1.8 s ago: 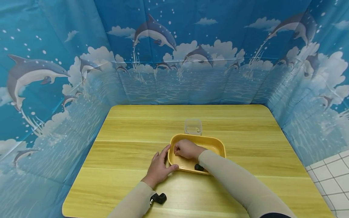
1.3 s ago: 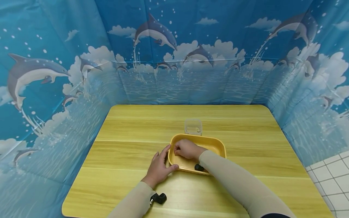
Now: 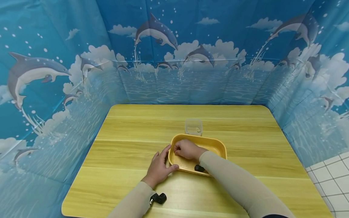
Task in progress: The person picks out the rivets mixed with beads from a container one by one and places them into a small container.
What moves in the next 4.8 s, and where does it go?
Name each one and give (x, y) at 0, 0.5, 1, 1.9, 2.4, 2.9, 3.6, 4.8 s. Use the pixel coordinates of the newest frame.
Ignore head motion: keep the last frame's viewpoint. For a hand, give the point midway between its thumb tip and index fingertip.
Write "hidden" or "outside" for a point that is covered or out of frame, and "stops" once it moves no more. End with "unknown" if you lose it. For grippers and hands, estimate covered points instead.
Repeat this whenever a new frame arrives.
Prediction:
small metal rivet: hidden hidden (176, 152) (183, 142) (190, 126) (194, 120) (188, 131) (188, 131)
right hand: (180, 153) (181, 154) (181, 153) (189, 142) (196, 127) (200, 120) (194, 123) (184, 145)

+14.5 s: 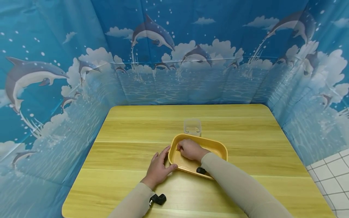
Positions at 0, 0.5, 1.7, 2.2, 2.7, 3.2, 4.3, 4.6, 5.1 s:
small metal rivet: hidden hidden (179, 149) (180, 145) (184, 135) (189, 125) (193, 122) (191, 131) (191, 131)
right hand: (185, 151) (186, 151) (186, 150) (187, 145) (190, 136) (195, 126) (198, 121) (197, 122) (186, 137)

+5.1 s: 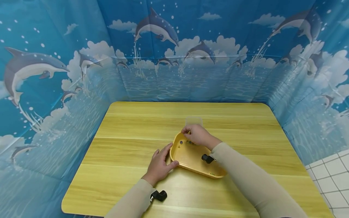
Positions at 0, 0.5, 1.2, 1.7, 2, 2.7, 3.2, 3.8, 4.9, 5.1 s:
small metal rivet: (179, 147) (179, 147) (179, 147) (179, 147) (179, 147) (179, 147) (178, 146) (178, 147) (190, 128) (191, 126)
right hand: (188, 135) (185, 142) (185, 145) (184, 146) (186, 143) (184, 148) (184, 149) (185, 149) (195, 130) (197, 127)

